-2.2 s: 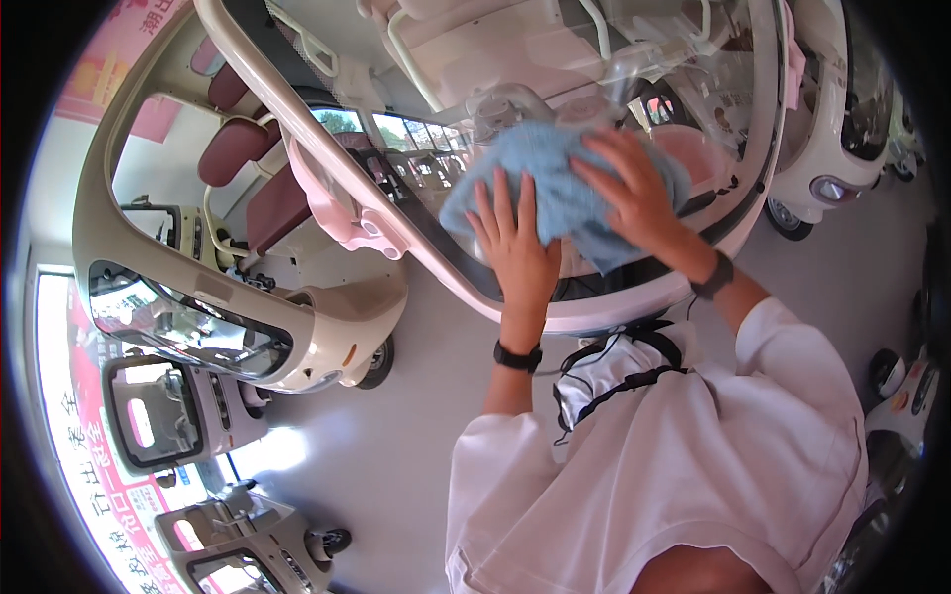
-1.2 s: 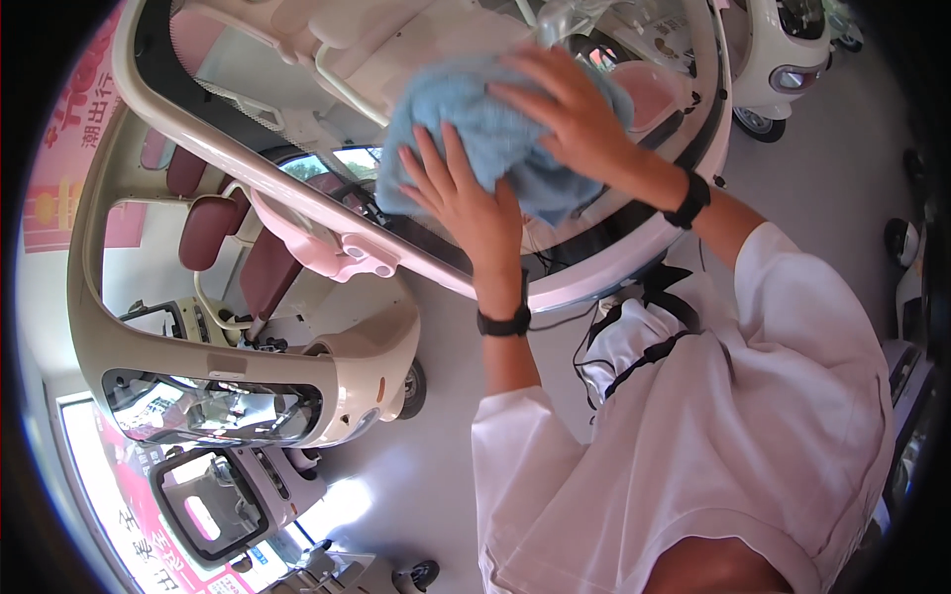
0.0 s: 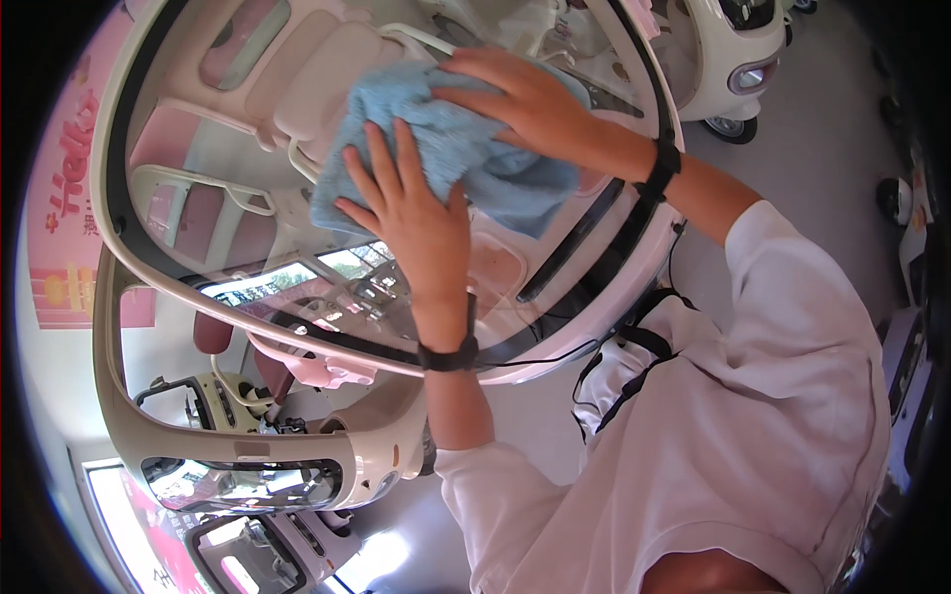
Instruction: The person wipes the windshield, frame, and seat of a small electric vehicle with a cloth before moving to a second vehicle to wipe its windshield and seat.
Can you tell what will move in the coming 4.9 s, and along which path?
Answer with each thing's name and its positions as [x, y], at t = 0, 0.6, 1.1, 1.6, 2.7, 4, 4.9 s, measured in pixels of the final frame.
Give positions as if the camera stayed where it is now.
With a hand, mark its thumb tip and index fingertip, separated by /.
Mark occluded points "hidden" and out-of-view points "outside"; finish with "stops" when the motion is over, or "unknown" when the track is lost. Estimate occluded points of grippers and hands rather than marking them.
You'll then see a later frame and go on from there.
light blue cleaning cloth: [443, 143] [551, 150] [598, 145] [551, 181] [453, 326] [421, 303] [519, 349]
left hand: [453, 183]/[403, 120] [556, 202]/[513, 145] [609, 197]/[582, 139] [559, 234]/[526, 181] [456, 349]/[420, 327] [430, 329]/[386, 295] [518, 379]/[499, 355]
right hand: [484, 124]/[439, 94] [578, 132]/[550, 116] [628, 140]/[605, 112] [591, 179]/[560, 150] [482, 322]/[446, 315] [459, 289]/[421, 283] [550, 348]/[520, 344]

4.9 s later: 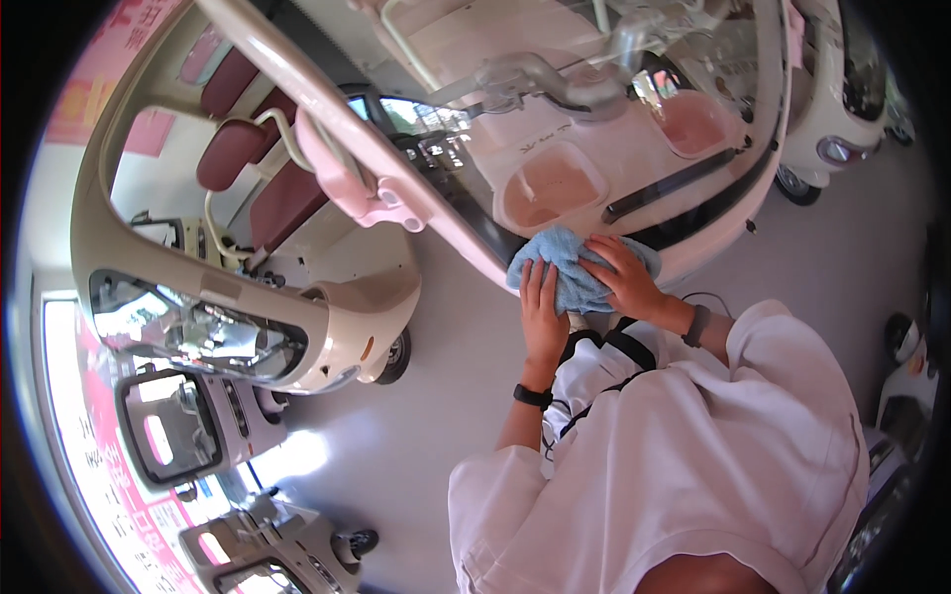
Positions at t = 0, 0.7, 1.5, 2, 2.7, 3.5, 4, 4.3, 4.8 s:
light blue cleaning cloth: [575, 267] [388, 212] [355, 202] [345, 165] [345, 142] [331, 152] [380, 105] [393, 87] [406, 50]
left hand: [557, 301]/[556, 264] [381, 231]/[353, 201] [357, 211]/[360, 179] [354, 187]/[346, 151] [324, 182]/[325, 138] [333, 167]/[337, 122] [373, 123]/[384, 89] [391, 102]/[393, 71] [401, 66]/[398, 42]
right hand: [603, 280]/[581, 261] [419, 241]/[388, 210] [371, 233]/[334, 199] [338, 208]/[327, 171] [325, 204]/[323, 172] [323, 180]/[311, 157] [360, 125]/[376, 107] [392, 98]/[404, 73] [414, 62]/[416, 42]

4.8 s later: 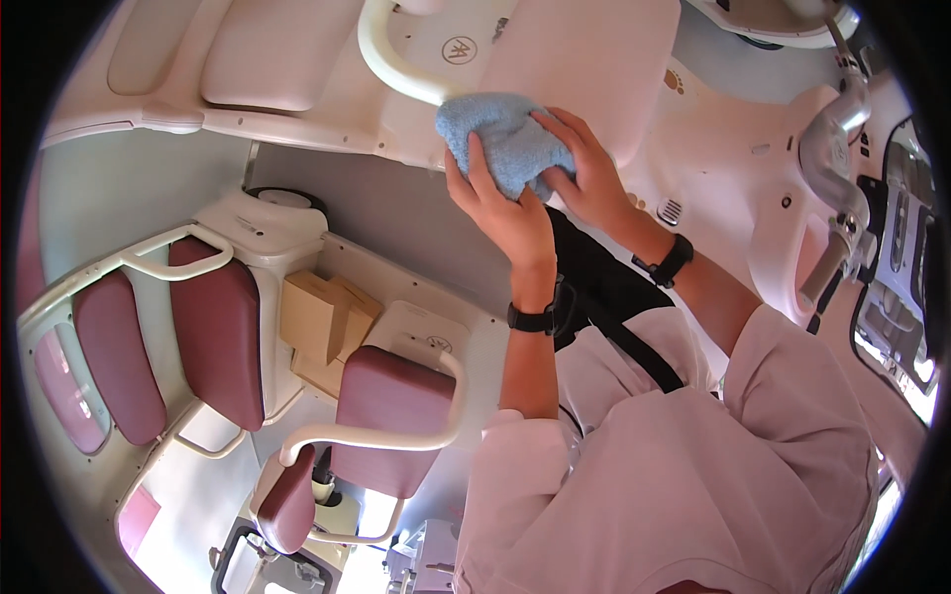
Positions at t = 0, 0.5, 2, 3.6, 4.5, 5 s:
light blue cleaning cloth: [505, 140] [392, 85] outside outside outside outside
left hand: [513, 181]/[473, 130] [390, 131]/[347, 76] outside outside outside outside
right hand: [552, 163]/[541, 114] [423, 115]/[418, 56] outside outside outside outside

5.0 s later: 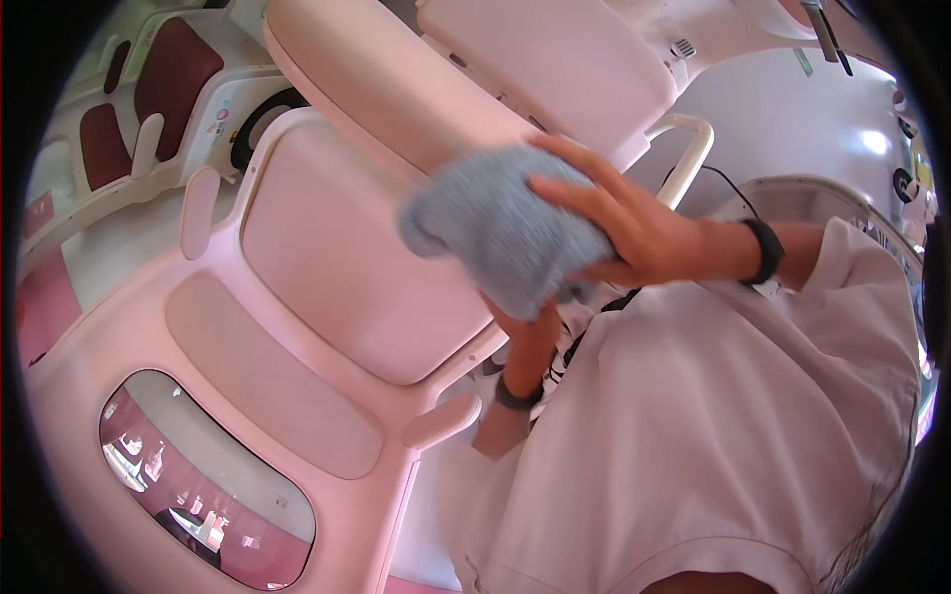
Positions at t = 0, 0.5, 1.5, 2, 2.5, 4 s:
light blue cleaning cloth: [502, 226] [461, 168] [477, 146] [518, 163] [418, 103] [481, 295]
left hand: [527, 279]/[467, 255] [434, 170]/[371, 159] [460, 92]/[395, 54] [547, 187]/[484, 125] [397, 70]/[359, 35] [500, 312]/[470, 304]
right hand: [570, 262]/[541, 163] [482, 182]/[439, 84] [445, 93]/[419, 66] [542, 202]/[518, 115] [395, 98]/[395, 45] [520, 304]/[474, 270]

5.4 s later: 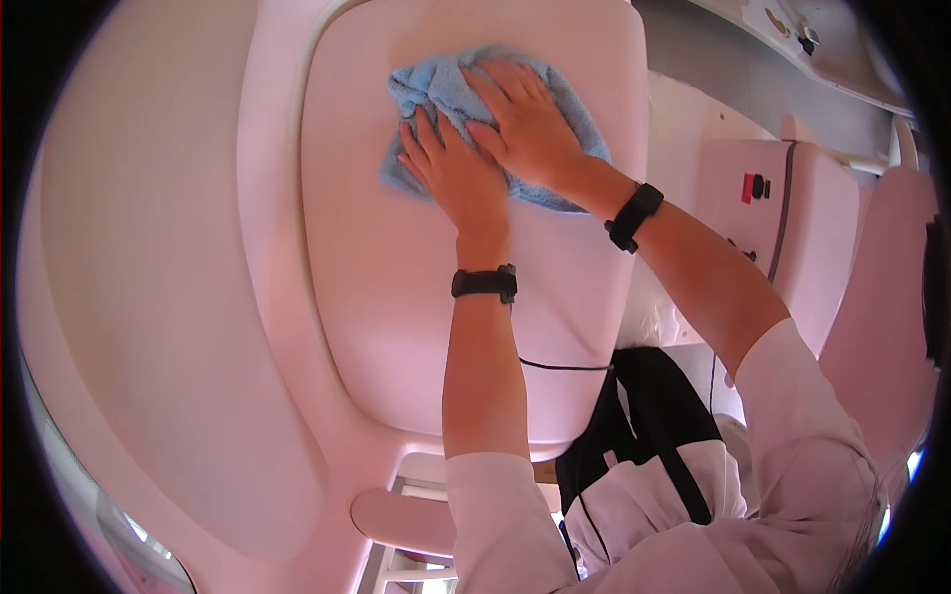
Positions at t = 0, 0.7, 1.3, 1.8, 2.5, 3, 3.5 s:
light blue cleaning cloth: [483, 126] [464, 116] [584, 182] [586, 124] [485, 183] [427, 135] [503, 255]
left hand: [476, 124]/[439, 106] [447, 106]/[415, 93] [595, 202]/[569, 168] [584, 112]/[564, 75] [455, 192]/[430, 164] [377, 106]/[345, 92] [476, 285]/[442, 267]
right hand: [471, 123]/[468, 73] [449, 104]/[445, 64] [605, 193]/[612, 143] [603, 116]/[618, 73] [479, 183]/[465, 140] [404, 104]/[394, 65] [490, 270]/[459, 232]

